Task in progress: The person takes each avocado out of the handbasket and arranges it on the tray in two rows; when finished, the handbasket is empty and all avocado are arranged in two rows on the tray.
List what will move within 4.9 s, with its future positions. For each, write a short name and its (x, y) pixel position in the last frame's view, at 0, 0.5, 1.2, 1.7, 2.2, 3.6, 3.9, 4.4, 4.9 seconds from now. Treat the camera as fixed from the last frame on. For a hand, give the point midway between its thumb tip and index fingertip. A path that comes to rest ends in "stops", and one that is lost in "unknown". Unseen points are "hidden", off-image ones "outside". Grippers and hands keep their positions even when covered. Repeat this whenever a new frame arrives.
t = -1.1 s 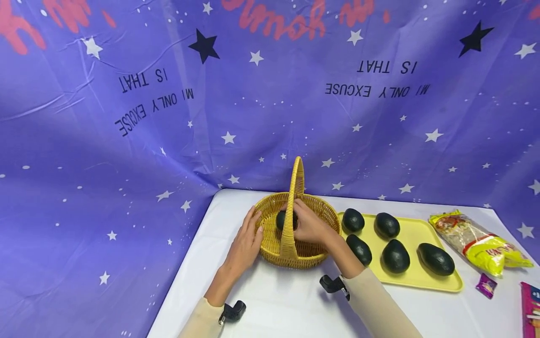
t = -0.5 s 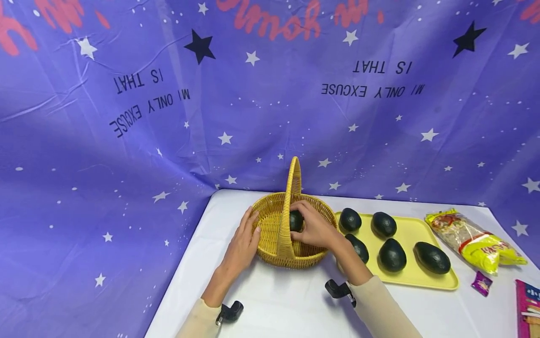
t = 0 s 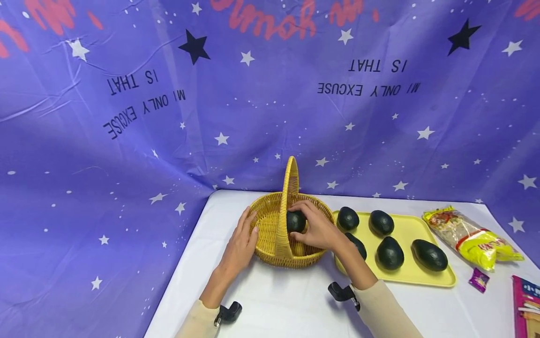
dark green avocado: (295, 222) (298, 221) (307, 221) (316, 219) (325, 219) (344, 219) (348, 219) (356, 219) (368, 218)
right hand: (289, 223) (293, 224) (303, 223) (311, 222) (321, 222) (340, 221) (344, 221) (354, 221) (365, 219)

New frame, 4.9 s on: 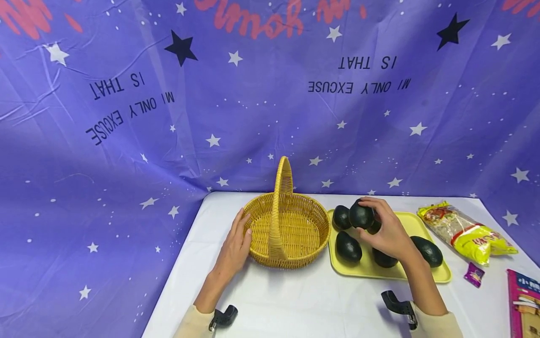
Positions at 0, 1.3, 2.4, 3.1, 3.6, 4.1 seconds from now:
dark green avocado: (362, 216) (395, 212) (407, 222) (406, 221) (402, 222) (402, 222)
right hand: (359, 217) (392, 214) (405, 222) (403, 221) (399, 223) (398, 224)

